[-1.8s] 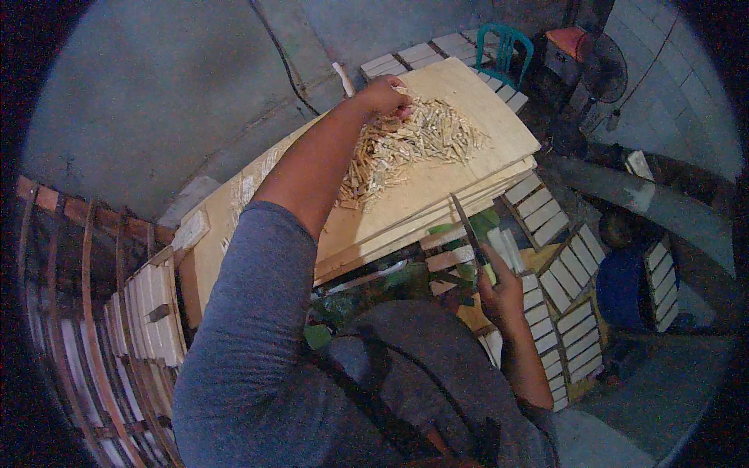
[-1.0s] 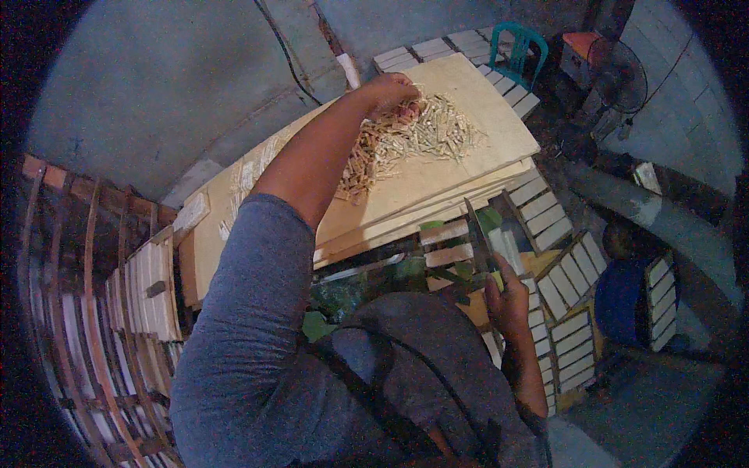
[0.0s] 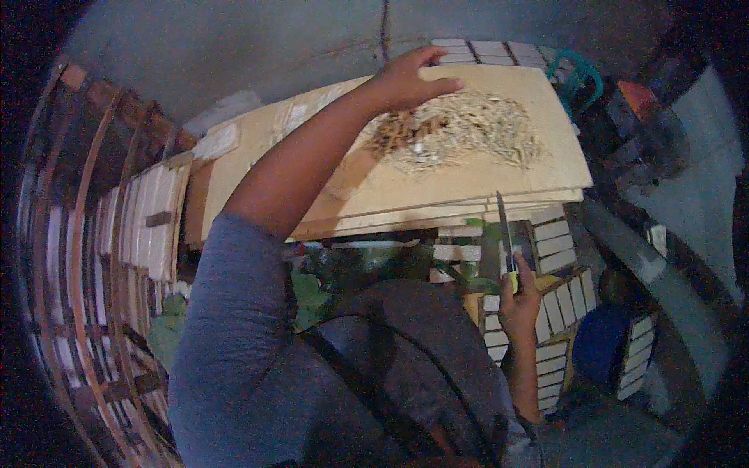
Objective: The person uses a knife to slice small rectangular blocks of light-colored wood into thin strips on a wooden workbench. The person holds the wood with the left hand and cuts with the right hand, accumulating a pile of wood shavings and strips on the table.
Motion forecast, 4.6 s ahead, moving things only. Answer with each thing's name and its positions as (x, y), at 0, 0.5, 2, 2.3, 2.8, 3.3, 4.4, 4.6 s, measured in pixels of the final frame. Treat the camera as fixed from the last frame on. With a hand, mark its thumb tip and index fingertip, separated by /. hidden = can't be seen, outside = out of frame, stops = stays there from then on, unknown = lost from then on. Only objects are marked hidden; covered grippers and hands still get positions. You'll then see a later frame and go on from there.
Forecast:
knife with yellow and black handle: (507, 240) (394, 192) (362, 199) (362, 194) (362, 198) (369, 209) (371, 212) (374, 195)
left hand: (456, 94)/(434, 58) (359, 203)/(343, 172) (348, 203)/(349, 193) (346, 203)/(346, 194) (344, 205)/(345, 194) (343, 205)/(344, 196) (343, 190)/(342, 194) (342, 189)/(342, 193)
right hand: (504, 277)/(512, 255) (413, 226)/(410, 200) (379, 249)/(378, 209) (380, 241)/(377, 203) (384, 250)/(380, 212) (389, 258)/(382, 220) (398, 254)/(389, 221) (391, 233)/(385, 203)

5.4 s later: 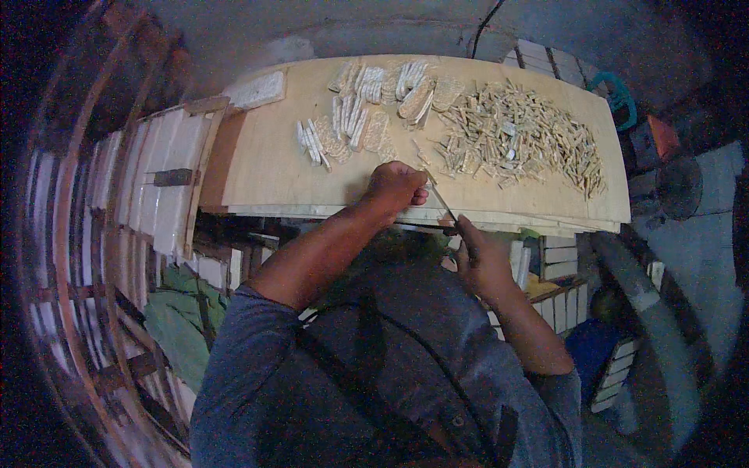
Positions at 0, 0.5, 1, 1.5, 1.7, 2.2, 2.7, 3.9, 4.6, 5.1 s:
small stack of pale slices: (421, 180) (422, 178) (423, 180) (421, 182) (417, 182) (417, 178) (405, 178) (409, 181) stops
left hand: (424, 174)/(419, 178) (423, 174)/(419, 178) (424, 190)/(419, 187) (422, 184)/(420, 186) (418, 192)/(412, 190) (416, 178)/(415, 174) (408, 182)/(403, 179) (407, 176)/(407, 176) stops

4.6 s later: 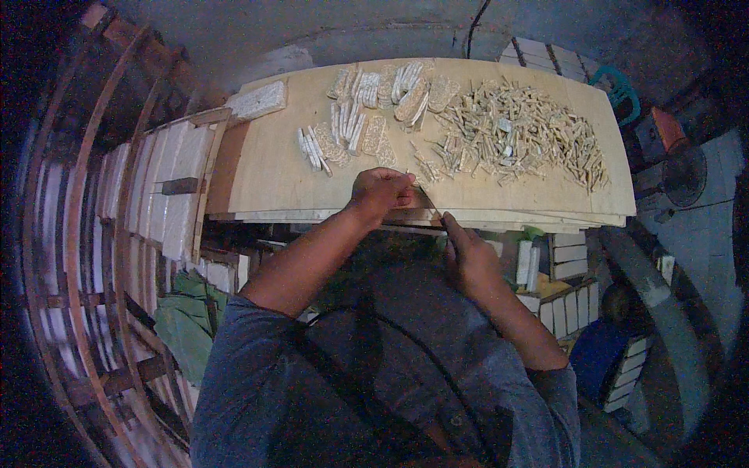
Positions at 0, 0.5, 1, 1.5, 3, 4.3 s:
knife with yellow and black handle: (434, 207) (434, 199) (498, 181) (520, 208) (520, 216) (506, 169)
stack of pale oblong slices: (350, 125) (350, 125) (350, 125) (350, 125) (377, 155) (428, 168)
left hand: (410, 178)/(407, 182) (411, 178)/(407, 183) (427, 175)/(427, 172) (428, 97)/(422, 86) (373, 173)/(362, 137) (432, 182)/(414, 158)
right hand: (450, 247)/(446, 215) (449, 243)/(448, 207) (504, 226)/(511, 196) (520, 254)/(532, 226) (524, 256)/(531, 229) (516, 208)/(521, 180)

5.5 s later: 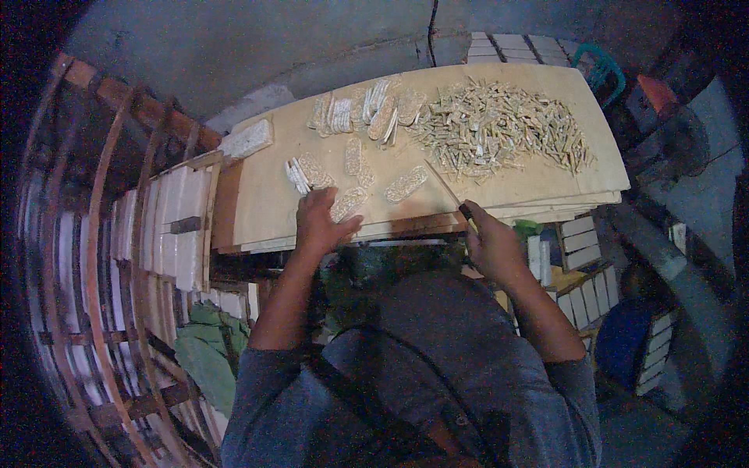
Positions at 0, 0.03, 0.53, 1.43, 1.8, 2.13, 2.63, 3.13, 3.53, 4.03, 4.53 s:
knife with yellow and black handle: (452, 193) (452, 193) (451, 200) (440, 193) (451, 203) (436, 191) (427, 182) (423, 182) (436, 194) (434, 195) (432, 201)
stack of pale oblong slices: (406, 184) (406, 184) (410, 181) (423, 187) (424, 185) (425, 187) (423, 186) (421, 186) (419, 187) (416, 188) (413, 190)
left hand: (355, 218)/(333, 189) (361, 216)/(340, 185) (413, 198)/(405, 166) (427, 197)/(427, 186) (426, 192)/(425, 183) (425, 194)/(424, 186) (424, 194)/(424, 186) (421, 194)/(422, 187) (419, 196)/(419, 189) (416, 199)/(417, 191) (414, 200)/(414, 192)
right hand: (469, 230)/(468, 203) (469, 229)/(468, 202) (469, 231)/(466, 204) (462, 242)/(457, 203) (470, 248)/(466, 217) (454, 237)/(451, 203) (445, 230)/(442, 196) (446, 229)/(441, 197) (456, 241)/(454, 206) (455, 243)/(453, 211) (458, 247)/(450, 212)

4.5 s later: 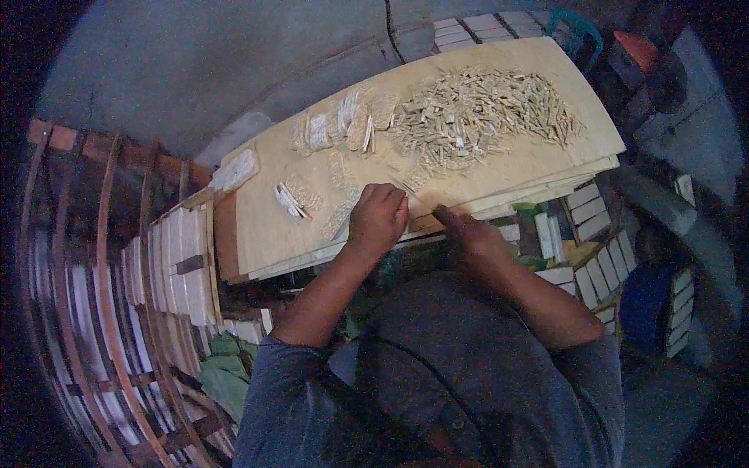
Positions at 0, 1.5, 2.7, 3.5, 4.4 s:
knife with yellow and black handle: (421, 202) (403, 200) (422, 217) (417, 212) (407, 215)
stack of pale oblong slices: (400, 194) (393, 199) (390, 203) stops
left hand: (403, 204)/(402, 196) (398, 212)/(394, 205) (394, 215)/(391, 209) (389, 220)/(387, 211) (395, 227)/(392, 218)
right hand: (454, 244)/(441, 210) (435, 244)/(424, 211) (452, 258)/(442, 227) (446, 249)/(436, 219) (437, 247)/(425, 220)

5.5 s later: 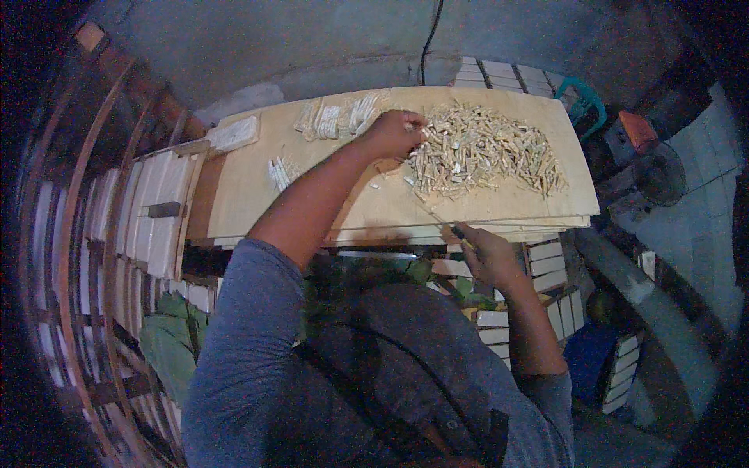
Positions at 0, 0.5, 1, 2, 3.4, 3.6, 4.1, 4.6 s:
knife with yellow and black handle: (440, 219) (449, 158) (423, 189) (402, 203) (411, 221) (393, 202) (391, 204) (394, 210)
stack of pale oblong slices: hidden (329, 206) (361, 206) (381, 200) stops
left hand: (422, 137)/(418, 121) (336, 223)/(322, 195) (367, 220)/(358, 191) (384, 208)/(386, 195) (385, 209)/(385, 200) (383, 209)/(382, 201) stops
right hand: (466, 244)/(461, 222) (471, 193)/(466, 169) (440, 222)/(438, 203) (422, 242)/(418, 213) (428, 261)/(425, 230) (414, 244)/(409, 211) (412, 245)/(408, 216) (415, 250)/(410, 223)

